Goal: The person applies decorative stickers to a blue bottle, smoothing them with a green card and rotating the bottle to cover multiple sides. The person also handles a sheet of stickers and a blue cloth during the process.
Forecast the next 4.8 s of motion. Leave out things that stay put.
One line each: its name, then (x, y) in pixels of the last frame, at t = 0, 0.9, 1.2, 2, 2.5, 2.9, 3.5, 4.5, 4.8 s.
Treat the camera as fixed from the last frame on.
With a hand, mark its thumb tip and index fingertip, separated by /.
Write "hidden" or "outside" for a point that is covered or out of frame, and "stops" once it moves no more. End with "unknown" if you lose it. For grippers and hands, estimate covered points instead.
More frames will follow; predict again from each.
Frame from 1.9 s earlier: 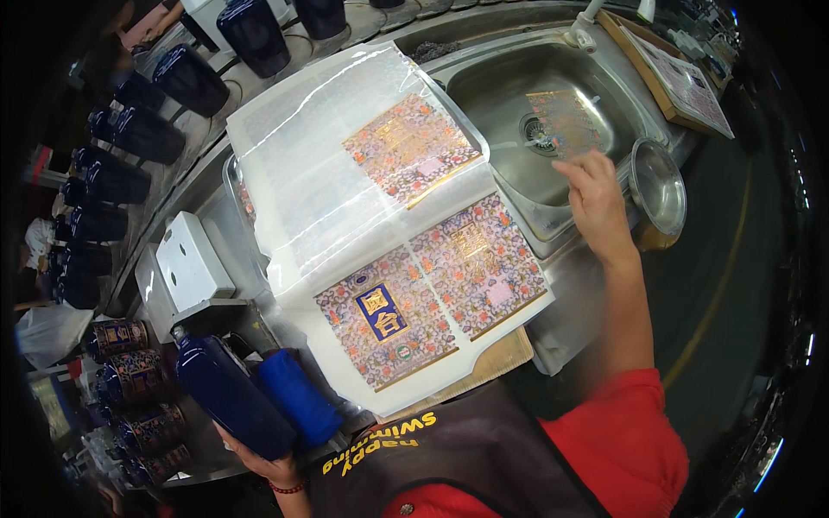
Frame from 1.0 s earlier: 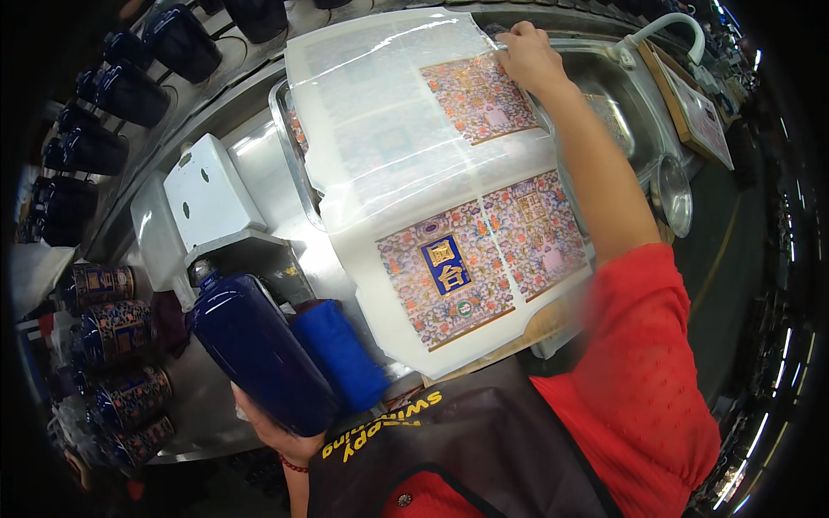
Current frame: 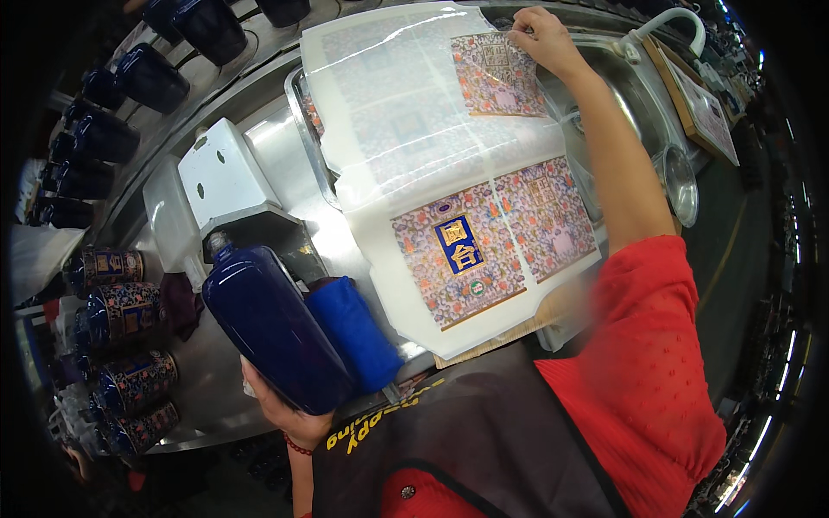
dark blue bottle: (275, 329) (278, 316) (278, 310) (298, 279) (296, 278) (302, 285) (310, 294) stops
floral decal sticker: (499, 75) (544, 85) (574, 86) (520, 104) (348, 429) outside (306, 517) (292, 322) (269, 339)
left hand: (326, 379)/(236, 355) (330, 371)/(238, 344) (329, 372)/(242, 338) (339, 363)/(244, 332) (346, 365)/(244, 328) (341, 375)/(231, 337) (247, 429)/(244, 416) (227, 278)/(229, 285) (225, 330)/(203, 294)
right hand: (518, 37)/(514, 27) (561, 93)/(567, 82) (572, 58)/(578, 49) (541, 7)/(554, 1) (428, 160)/(471, 150) (295, 361)/(298, 380) (325, 481)/(358, 481) (300, 226)/(310, 212) (301, 238)/(272, 202)

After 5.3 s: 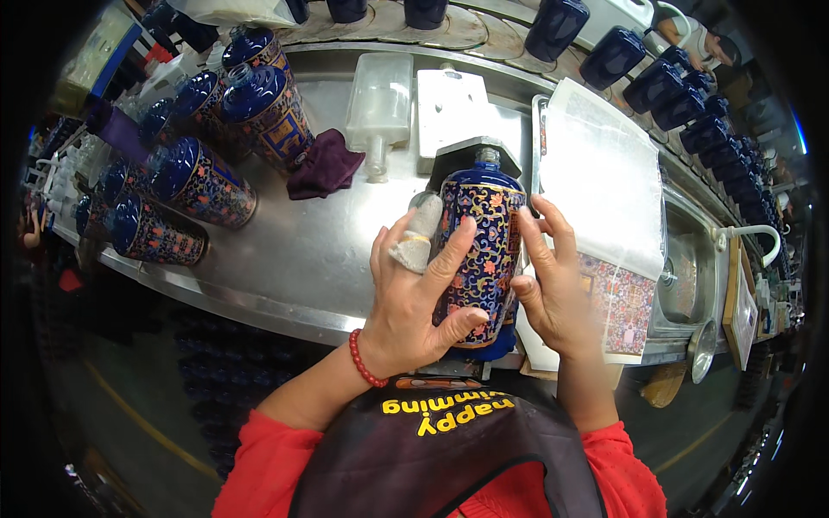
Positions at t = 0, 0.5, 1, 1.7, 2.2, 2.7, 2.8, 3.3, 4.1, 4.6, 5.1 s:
dark blue bottle: (479, 253) (487, 255) (488, 256) (488, 256) (486, 255) (482, 252) (480, 251) (477, 251) (488, 238) (493, 239) (503, 236)
left hand: (492, 321)/(474, 225) (490, 300)/(470, 203) (489, 298)/(465, 199) (488, 299)/(469, 198) (485, 299)/(472, 200) (484, 297)/(466, 193) (486, 290)/(465, 186) (484, 292)/(467, 183) (466, 328)/(469, 210) (452, 364)/(435, 247) (456, 388)/(441, 300)
right hand: (498, 282)/(513, 213) (496, 266)/(510, 199) (497, 264)/(510, 196) (498, 263)/(510, 198) (499, 264)/(511, 198) (506, 254)/(528, 188) (508, 256)/(530, 189) (500, 274)/(525, 201) (485, 330)/(519, 215) (485, 331)/(516, 226) (488, 337)/(486, 273)

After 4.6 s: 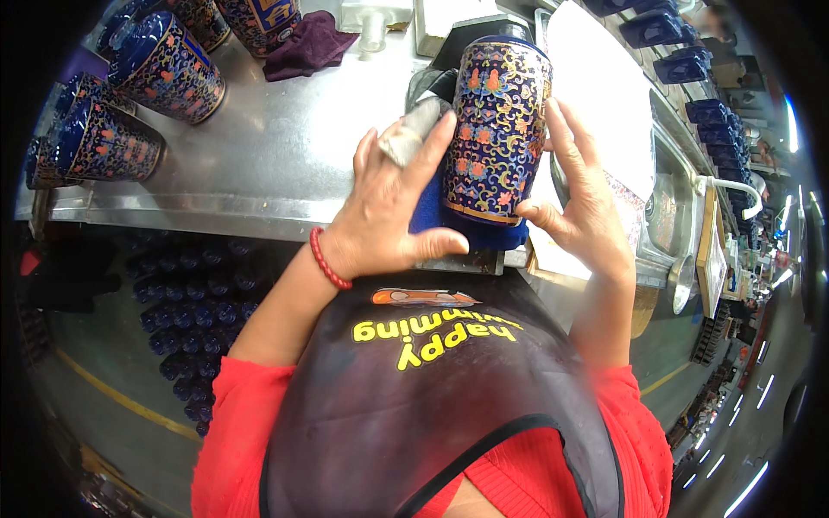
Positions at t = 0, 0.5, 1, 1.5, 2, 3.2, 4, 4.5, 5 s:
left hand: (469, 255)/(450, 118) (470, 287)/(454, 180) (461, 225)/(453, 137) (475, 212)/(469, 131) (474, 207)/(467, 122) (493, 227)/(455, 114) (488, 233)/(473, 134) (504, 129)/(488, 45) (514, 136)/(492, 47)
right hand: (507, 216)/(543, 104) (505, 226)/(513, 147) (519, 221)/(528, 141) (509, 217)/(516, 141) (504, 209)/(523, 124) (504, 208)/(531, 112) (516, 143)/(525, 67) (513, 136)/(527, 68) (513, 137)/(527, 66)

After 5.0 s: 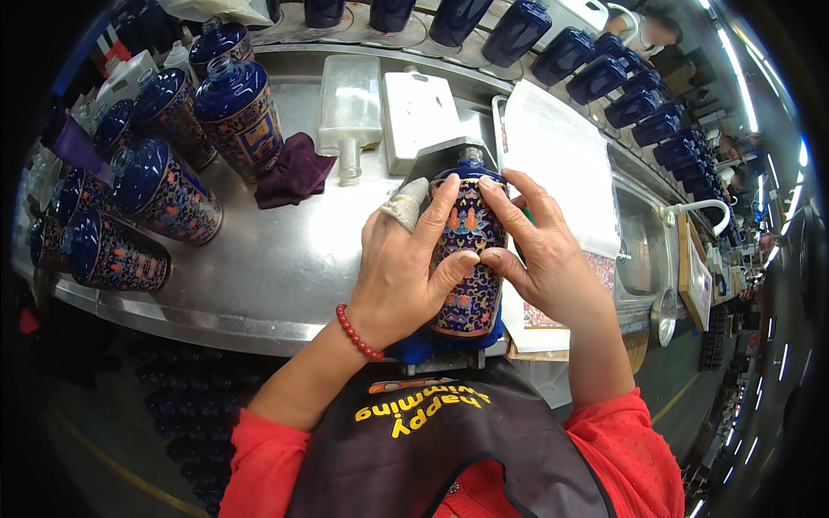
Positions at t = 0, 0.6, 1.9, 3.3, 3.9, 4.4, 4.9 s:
left hand: (479, 260)/(454, 177) (484, 262)/(456, 180) (482, 259)/(454, 175) (487, 292)/(461, 193) (476, 267)/(459, 190) (484, 273)/(476, 204) (470, 278)/(434, 194)
right hand: (480, 256)/(487, 186) (480, 259)/(488, 187) (480, 258)/(489, 188) (486, 270)/(502, 195) (486, 275)/(499, 205) (488, 277)/(498, 208) (488, 287)/(502, 212)

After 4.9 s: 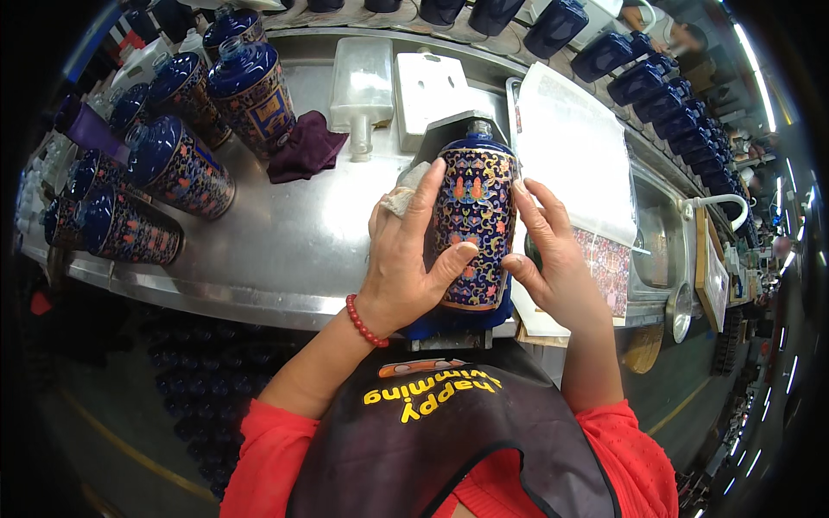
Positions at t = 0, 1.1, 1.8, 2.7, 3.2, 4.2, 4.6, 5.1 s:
left hand: (476, 251)/(441, 166) (470, 290)/(473, 199) (458, 292)/(449, 199) (464, 337)/(452, 267) (462, 355)/(448, 279) (479, 309)/(481, 226) (473, 278)/(439, 177) (480, 234)/(442, 149)
right hand: (496, 262)/(511, 187) (486, 308)/(508, 191) (484, 294)/(509, 200) (482, 298)/(510, 198) unknown

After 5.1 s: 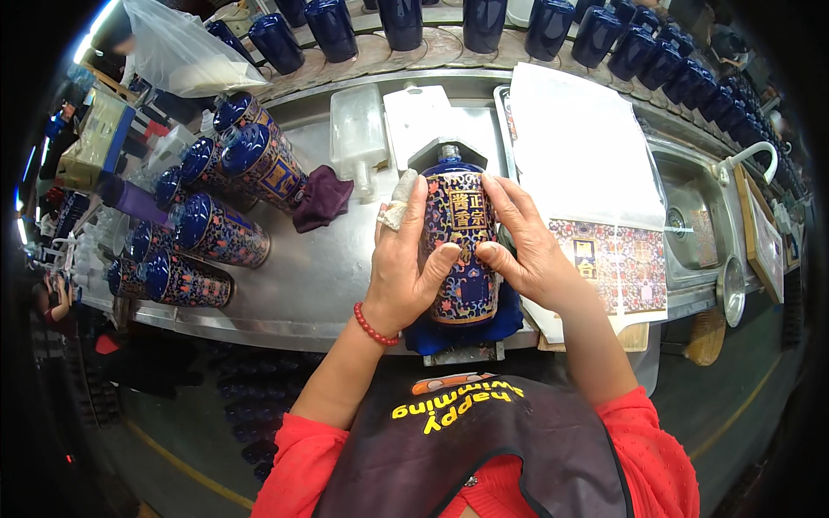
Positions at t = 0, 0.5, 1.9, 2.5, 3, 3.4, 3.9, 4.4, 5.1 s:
floral decal sticker: (460, 245) (460, 247) (460, 243) (446, 242) (435, 242) (431, 237) (433, 242) (429, 223) (430, 214)
left hand: (460, 250)/(419, 180) (459, 247)/(417, 177) (474, 307)/(455, 212) (467, 323)/(413, 239) (458, 324)/(422, 258) (452, 328)/(460, 291) (464, 346)/(434, 255) (482, 339)/(455, 254) (482, 338)/(450, 240)
right hand: (476, 251)/(485, 178) (475, 276)/(482, 188) (483, 319)/(493, 205) (493, 318)/(508, 222) (486, 326)/(485, 271) (485, 326)/(481, 278) (478, 328)/(489, 257) (476, 323)/(485, 247) (476, 324)/(486, 248)

